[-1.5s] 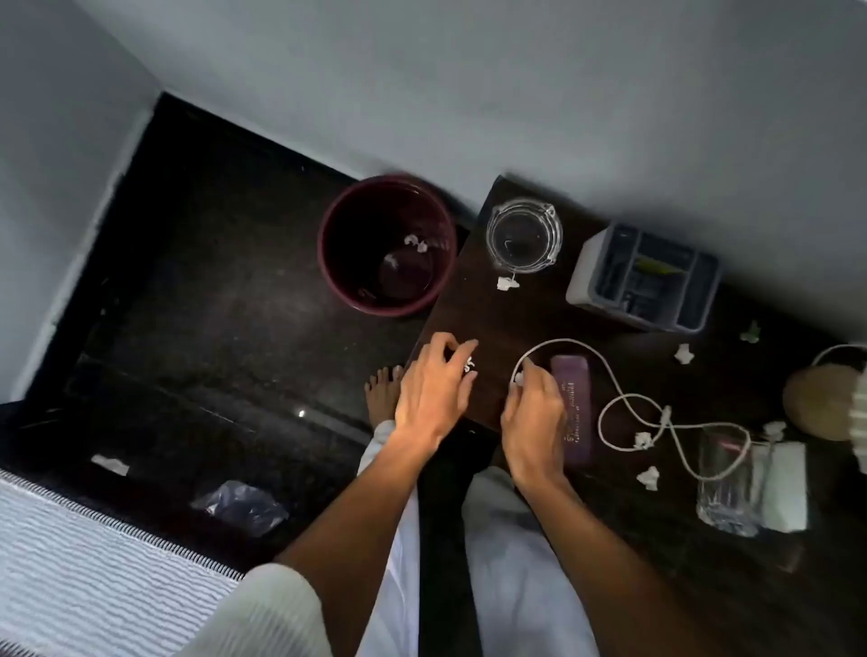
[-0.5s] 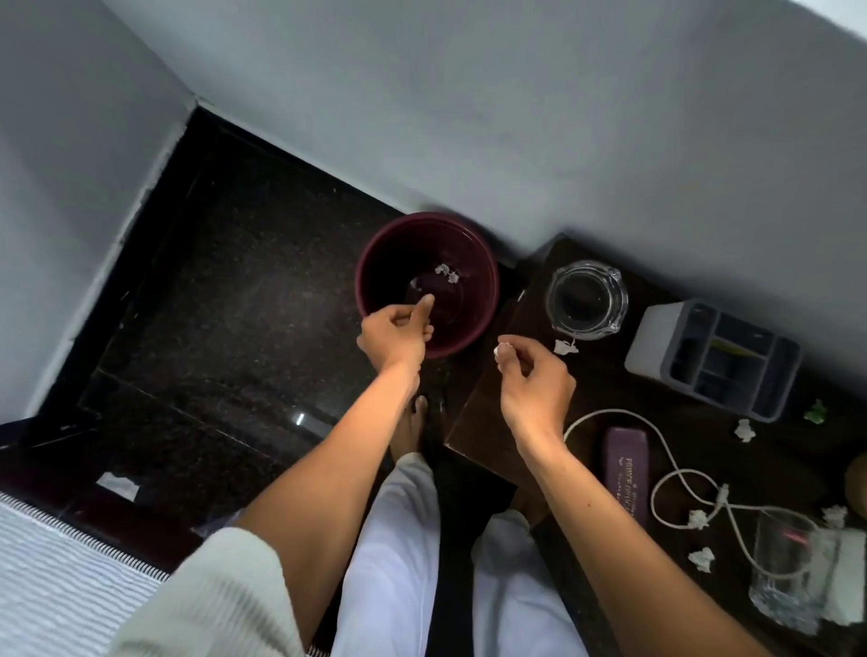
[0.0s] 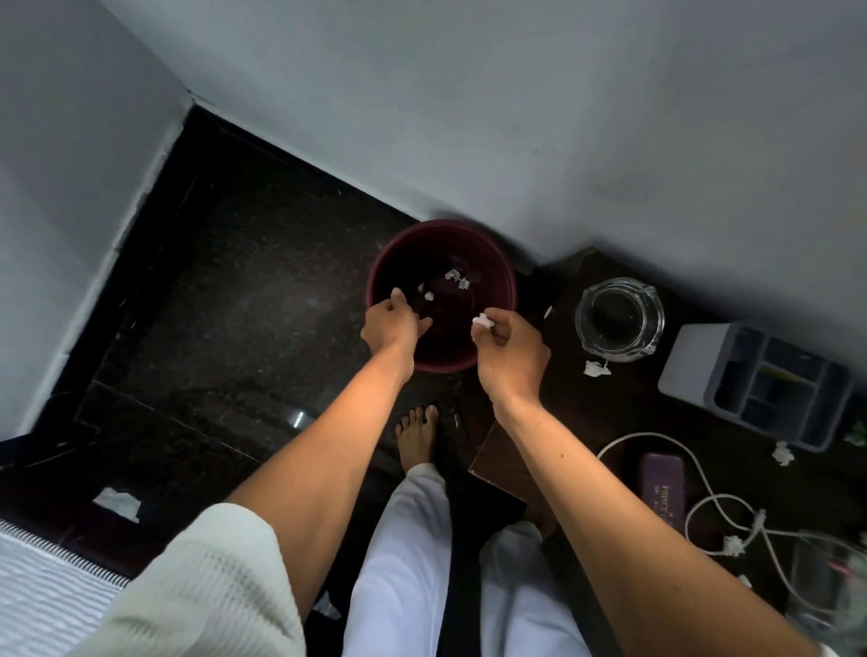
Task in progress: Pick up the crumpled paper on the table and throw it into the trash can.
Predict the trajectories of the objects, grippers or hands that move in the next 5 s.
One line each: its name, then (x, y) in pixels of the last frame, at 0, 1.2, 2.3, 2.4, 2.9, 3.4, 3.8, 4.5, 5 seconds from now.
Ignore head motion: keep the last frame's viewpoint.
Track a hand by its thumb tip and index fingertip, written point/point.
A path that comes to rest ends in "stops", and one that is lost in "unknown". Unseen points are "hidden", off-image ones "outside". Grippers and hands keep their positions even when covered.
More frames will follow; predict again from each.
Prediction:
crumpled white paper: (596, 368) hidden (467, 315) (478, 318) hidden hidden hidden hidden hidden
crumpled white paper: (782, 454) (782, 454) (782, 454) (782, 454) (782, 454) (782, 454) (764, 457) (643, 447) (546, 383)
left hand: (389, 294)/(411, 304) (568, 386)/(584, 371) (441, 328)/(446, 317) (456, 339)/(463, 330) (684, 454)/(701, 454) (754, 467)/(762, 464) (725, 460)/(743, 462) (631, 446)/(651, 435) (553, 395)/(556, 384)
right hand: (479, 321)/(486, 309) (599, 374)/(595, 371) (522, 372)/(528, 343) (538, 383)/(544, 356) (721, 479)/(731, 462) (788, 469)/(802, 454) (769, 467)/(765, 451) (650, 455)/(670, 437) (569, 412)/(593, 379)

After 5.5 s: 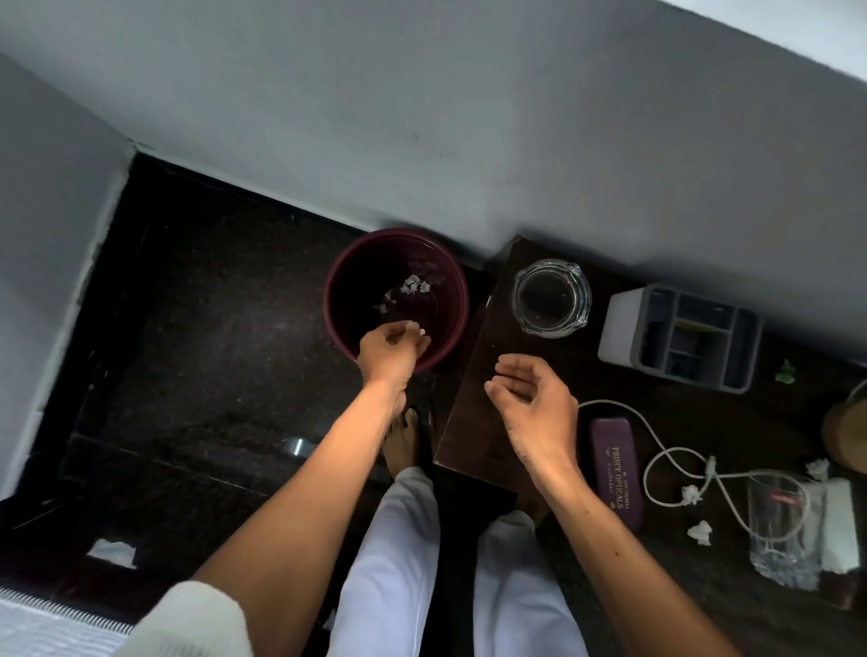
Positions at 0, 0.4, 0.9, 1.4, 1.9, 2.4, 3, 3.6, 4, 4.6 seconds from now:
crumpled white paper: (421, 332) (417, 307) hidden hidden hidden hidden hidden hidden hidden hidden
crumpled green paper: (786, 373) (786, 373) (786, 373) (786, 373) (743, 401) (695, 432) (577, 401) hidden hidden hidden
left hand: (414, 328)/(415, 327) (397, 331)/(400, 323) (515, 380)/(529, 377) (672, 424)/(687, 417) (648, 411)/(669, 407) (630, 417)/(645, 414) (580, 407)/(576, 390) (452, 336)/(449, 329) (404, 307)/(405, 304) (475, 341)/(484, 347)
right hand: (489, 383)/(500, 360) (508, 390)/(518, 369) (649, 420)/(656, 404) (776, 394)/(804, 381) (763, 384)/(773, 373) (699, 429)/(698, 429) (584, 409)/(577, 395) (506, 358)/(501, 346) (511, 368)/(505, 357) (549, 414)/(544, 404)

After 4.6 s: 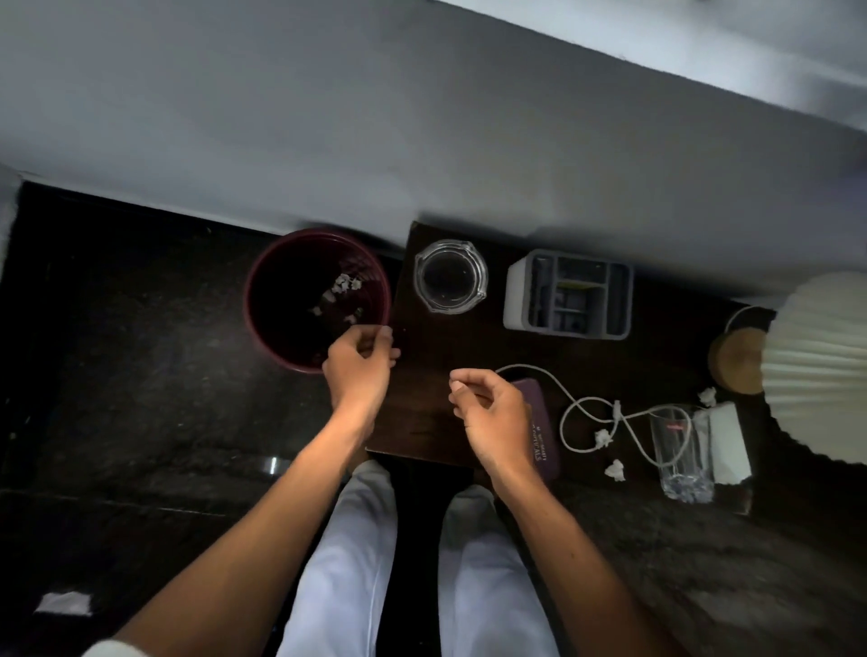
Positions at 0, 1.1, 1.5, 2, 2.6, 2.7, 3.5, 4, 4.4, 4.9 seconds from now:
crumpled white paper: (603, 438) (603, 437) (600, 436) (586, 415) (447, 395) (424, 389) (327, 336) hidden hidden hidden
left hand: (381, 327)/(389, 330) (607, 440)/(608, 432) (606, 440)/(599, 425) (591, 416)/(586, 417) (442, 391)/(452, 394) (422, 392)/(428, 391) (296, 348)/(303, 336) (316, 366)/(325, 353) (496, 406)/(508, 402) (575, 454)/(588, 453)
right hand: (456, 384)/(449, 376) (625, 472)/(629, 459) (622, 481)/(625, 468) (601, 460)/(604, 447) (456, 405)/(450, 384) (427, 396)/(424, 381) (342, 339)/(340, 325) (379, 366)/(374, 354) (539, 429)/(543, 417) (619, 479)/(624, 459)

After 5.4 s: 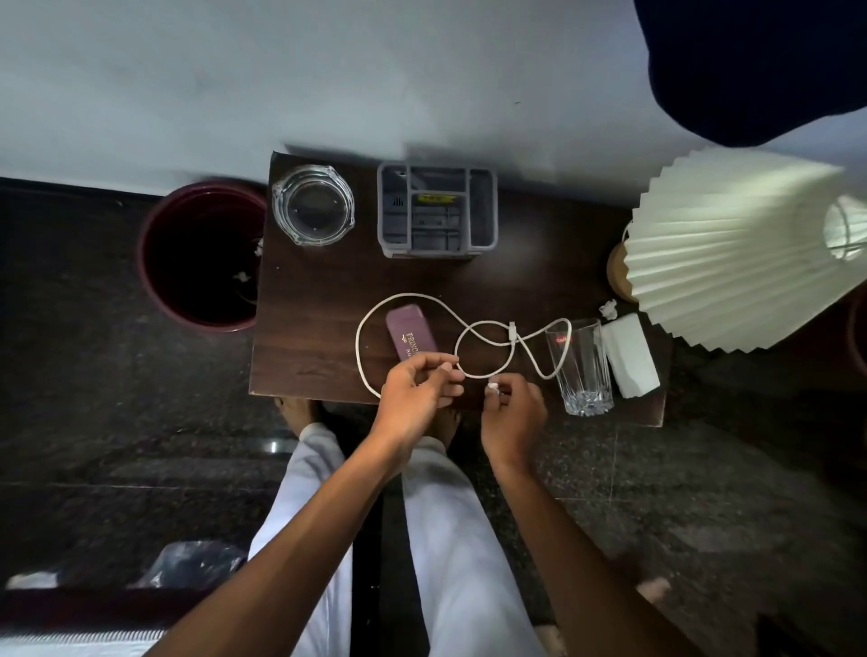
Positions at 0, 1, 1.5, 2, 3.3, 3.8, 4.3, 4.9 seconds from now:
crumpled white paper: (493, 387) (295, 336) (198, 273) hidden hidden hidden hidden hidden
crumpled white paper: (608, 310) (608, 310) (608, 310) (608, 310) (608, 310) (608, 310) (605, 306) (644, 378)
left hand: (446, 364)/(458, 359) (281, 332)/(285, 323) (182, 283)/(184, 276) (150, 262)/(153, 257) (463, 332)/(473, 328) (501, 334)/(511, 331) (501, 321)/(512, 320) (482, 337)/(495, 335)
right hand: (494, 389)/(493, 383) (289, 346)/(304, 305) (245, 333)/(250, 295) (235, 337)/(245, 307) (635, 370)/(634, 359) (627, 325)/(622, 339) (609, 304)/(612, 319) (626, 353)/(630, 360)

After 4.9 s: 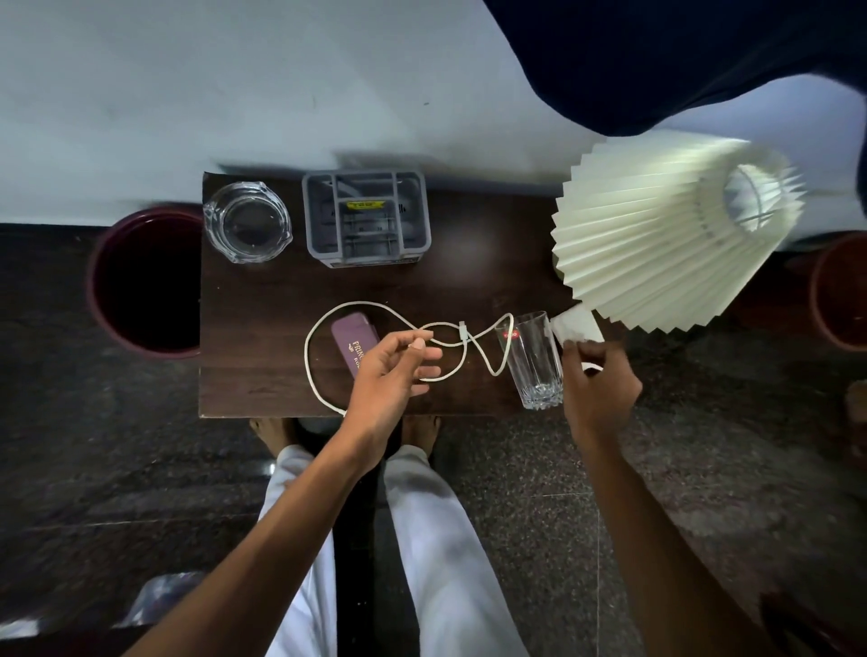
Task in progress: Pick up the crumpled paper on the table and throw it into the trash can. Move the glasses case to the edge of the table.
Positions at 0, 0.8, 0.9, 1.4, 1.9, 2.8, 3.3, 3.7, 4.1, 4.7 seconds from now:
crumpled white paper: (591, 366) (327, 345) (301, 351) (194, 351) hidden hidden hidden hidden hidden hidden
purple glasses case: (358, 350) (358, 350) (358, 350) (358, 350) (358, 350) (368, 362) (375, 368) (389, 359) (448, 319) (492, 270)
left hand: (419, 338)/(433, 336) (321, 339)/(335, 347) (302, 342)/(311, 349) (203, 353)/(212, 346) (105, 280)/(100, 288) (287, 329)/(295, 324) (347, 333)/(347, 313) (348, 329)/(345, 317) (400, 316)/(394, 303) (438, 307)/(427, 287)
right hand: (572, 342)/(577, 349) (339, 364)/(337, 350) (311, 364)/(311, 355) (184, 372)/(202, 334) (146, 340)/(173, 315) (374, 383)/(398, 366) (384, 396)/(414, 394) (410, 381)/(435, 375) (470, 314)/(514, 308) (501, 262)/(537, 269)

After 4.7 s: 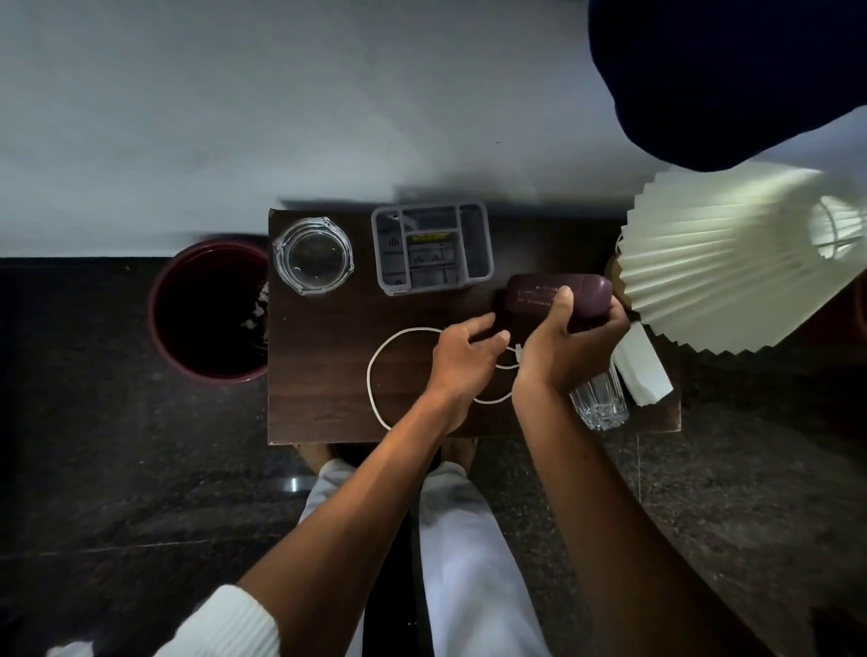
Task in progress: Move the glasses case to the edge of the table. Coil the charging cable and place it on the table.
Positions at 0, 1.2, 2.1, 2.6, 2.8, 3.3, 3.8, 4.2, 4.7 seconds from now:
purple glasses case: (558, 297) (552, 251) stops
white charging cable: (433, 331) (433, 331) (433, 331) (433, 331) (468, 351) (470, 379) (318, 651) hidden hidden
left hand: (506, 334)/(489, 313) (472, 341)/(478, 337) (430, 354)/(441, 343) (412, 401)/(423, 390) (416, 408)/(424, 398) (390, 403)/(402, 392) (321, 517)/(357, 559) unknown
right hand: (570, 290)/(604, 295) (582, 244)/(576, 256) (514, 307)/(521, 301) (501, 381)/(519, 394) (498, 380)/(505, 387) (456, 424)/(459, 423) (409, 542)/(391, 536) outside unknown

